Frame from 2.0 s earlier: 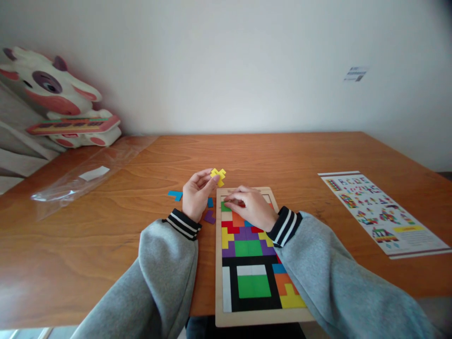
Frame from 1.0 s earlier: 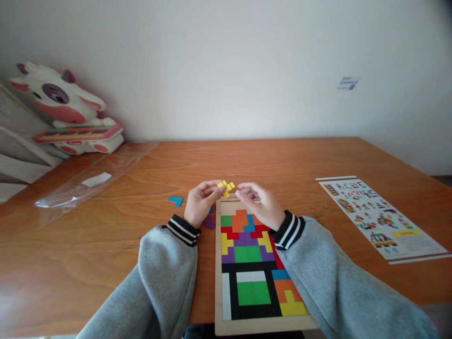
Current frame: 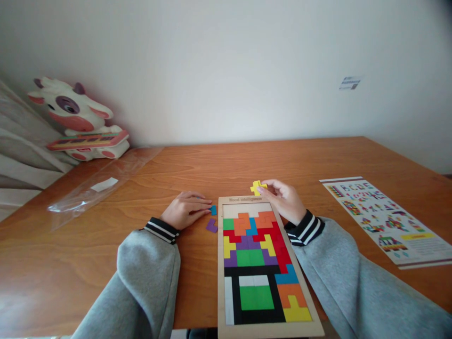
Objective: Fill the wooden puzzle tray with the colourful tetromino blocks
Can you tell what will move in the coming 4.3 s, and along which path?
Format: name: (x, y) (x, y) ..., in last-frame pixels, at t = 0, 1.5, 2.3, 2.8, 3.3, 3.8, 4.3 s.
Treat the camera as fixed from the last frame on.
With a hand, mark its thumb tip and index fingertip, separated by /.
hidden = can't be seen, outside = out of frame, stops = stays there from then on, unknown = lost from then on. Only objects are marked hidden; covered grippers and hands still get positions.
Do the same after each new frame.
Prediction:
yellow T-shaped block: (258, 186) (267, 183) (264, 187) (264, 187) (264, 187) (264, 187) hidden
yellow T-shaped block: (256, 190) (265, 188) stops
blue L-shaped block: (213, 210) (211, 206) (241, 207) (235, 208) (232, 215) (233, 216) (230, 214)
left hand: (208, 211)/(213, 208) (210, 203)/(214, 201) (237, 208)/(236, 200) (232, 204)/(229, 200) (229, 210)/(229, 210) (231, 212)/(231, 208) (202, 208)/(200, 200)
right hand: (257, 189)/(258, 187) (267, 184)/(267, 185) (244, 205)/(236, 201) (241, 208)/(241, 206) (242, 212)/(241, 213) (241, 213)/(241, 214) (261, 189)/(259, 190)

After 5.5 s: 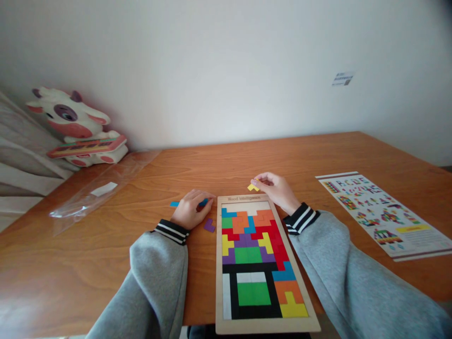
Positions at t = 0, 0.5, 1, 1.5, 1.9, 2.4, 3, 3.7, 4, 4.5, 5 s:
yellow T-shaped block: (253, 187) (226, 205) stops
blue L-shaped block: (203, 203) (203, 202) (203, 201) (204, 201) (206, 197) (208, 195) (237, 206) (251, 192) (255, 194) (269, 189) (265, 202)
purple block: (210, 225) (210, 225) (210, 225) (210, 225) (210, 225) (210, 225) (210, 225) (210, 225) (201, 226) hidden hidden
left hand: (212, 201)/(216, 199) (221, 203)/(224, 200) (224, 200)/(225, 195) (206, 206)/(205, 194) (208, 201)/(207, 194) (206, 199)/(210, 191) (234, 211)/(232, 206) (205, 216)/(211, 202) (200, 229)/(206, 220) (202, 221)/(205, 218) (217, 201)/(216, 197)
right hand: (251, 181)/(254, 182) (229, 203)/(229, 205) (242, 190)/(241, 193) (257, 187)/(259, 186) (258, 186)/(259, 186) (258, 183)/(259, 184) (235, 209)/(232, 204) (251, 192)/(247, 190) (255, 193)/(251, 191) (262, 194)/(256, 185) (259, 201)/(263, 198)

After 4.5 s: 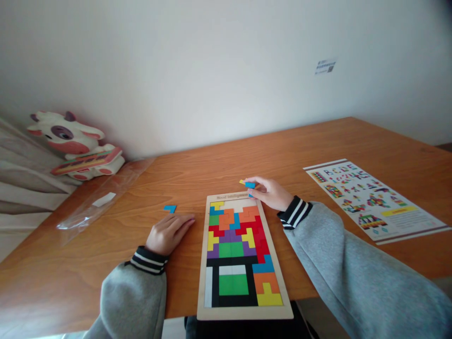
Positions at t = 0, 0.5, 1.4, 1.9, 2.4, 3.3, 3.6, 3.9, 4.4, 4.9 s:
blue L-shaped block: (250, 186) (248, 199) (248, 205) stops
blue L-shaped block: (170, 208) (170, 208) (170, 208) (170, 208) (175, 211) (184, 217) (184, 216) (185, 216) (185, 213) (181, 209)
left hand: (191, 222)/(195, 219) (205, 201)/(205, 198) (205, 203)/(205, 200) (206, 204)/(206, 200) (198, 206)/(198, 201) (182, 214)/(179, 205) (183, 219)/(183, 209) (182, 219)/(184, 212) (191, 217)/(190, 208) (183, 204)/(183, 199)
right hand: (248, 191)/(243, 183) (246, 198)/(251, 195) (245, 204)/(248, 199) (245, 197)/(248, 202) (250, 186)/(249, 187) (251, 181)/(252, 182) (252, 180)/(252, 182) (252, 180)/(252, 182) (251, 181)/(251, 182) (249, 183)/(249, 184)

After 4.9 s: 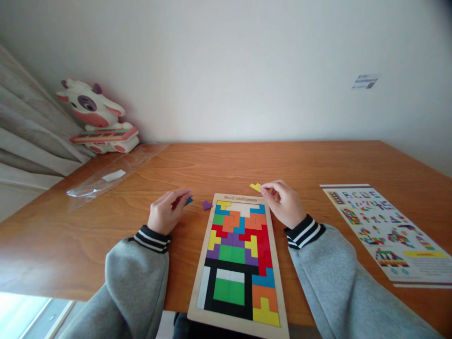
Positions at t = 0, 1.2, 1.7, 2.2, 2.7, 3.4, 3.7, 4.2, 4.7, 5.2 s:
yellow T-shaped block: (256, 187) (232, 205) (229, 207) (233, 207) stops
blue L-shaped block: (189, 201) (202, 183) (206, 185) (217, 192) (232, 202) (248, 206) stops
purple block: (207, 205) (207, 205) (207, 205) (207, 205) (207, 205) (207, 205) (207, 205) (207, 205) (207, 203) (223, 200)
left hand: (190, 196)/(191, 191) (201, 178)/(201, 177) (205, 181)/(204, 180) (217, 189)/(218, 188) (227, 202)/(229, 196) (221, 194)/(222, 194) (221, 195)/(222, 195) (205, 187)/(204, 183) (206, 205)/(210, 199) (225, 206)/(224, 195)
right hand: (262, 189)/(261, 190) (232, 209)/(235, 203) (234, 217)/(231, 210) (238, 205)/(232, 197) (237, 205)/(239, 203) (249, 202)/(250, 202) (250, 204)/(253, 198) (251, 203)/(255, 198) (258, 197)/(259, 198) (246, 198)/(245, 197)

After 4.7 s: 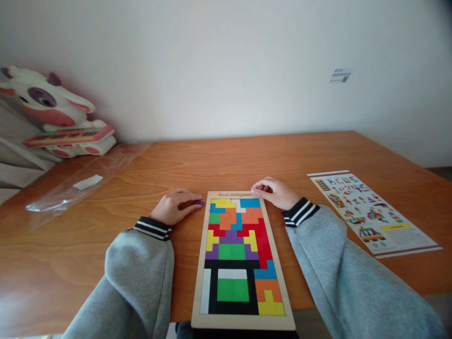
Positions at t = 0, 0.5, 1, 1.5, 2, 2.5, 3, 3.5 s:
purple block: (201, 202) (218, 198) (236, 194) (234, 202) (241, 194) stops
wooden puzzle tray: (237, 250) (237, 250) (237, 250) (237, 250) (237, 250) (237, 249) (223, 237) (202, 212)
left hand: (200, 205)/(203, 198) (221, 203)/(219, 193) (230, 199)/(231, 193) (228, 202)/(232, 194) (226, 201)/(230, 195) (200, 289)/(210, 214) (201, 223)/(195, 193) (181, 199)/(180, 187)
right hand: (252, 192)/(252, 192) (241, 193)/(239, 193) (241, 196)/(241, 198) (234, 208)/(234, 209) (252, 185)/(248, 185) (260, 193)/(264, 201) (255, 189)/(254, 198) (268, 175)/(261, 181)

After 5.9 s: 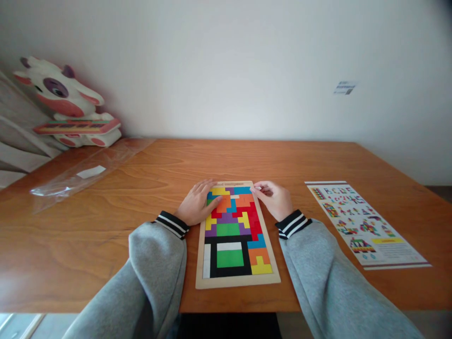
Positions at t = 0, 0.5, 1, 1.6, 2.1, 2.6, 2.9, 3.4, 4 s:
wooden puzzle tray: (233, 228) (237, 238) stops
small white block: (256, 188) (243, 198) (241, 204) stops
left hand: (220, 199)/(219, 184) (226, 208)/(227, 193) (226, 208)/(226, 193) (210, 208)/(211, 197) (210, 213)/(212, 203) (209, 214)/(213, 206) (209, 214)/(212, 206) (205, 233)/(210, 219) (183, 265)/(189, 238)
right hand: (252, 188)/(254, 187) (243, 199)/(241, 197) (241, 212)/(238, 206) (251, 213)/(246, 204) (245, 218)/(240, 203) (245, 214)/(241, 204) (244, 215)/(239, 204) (271, 244)/(265, 228) (284, 276)/(286, 246)

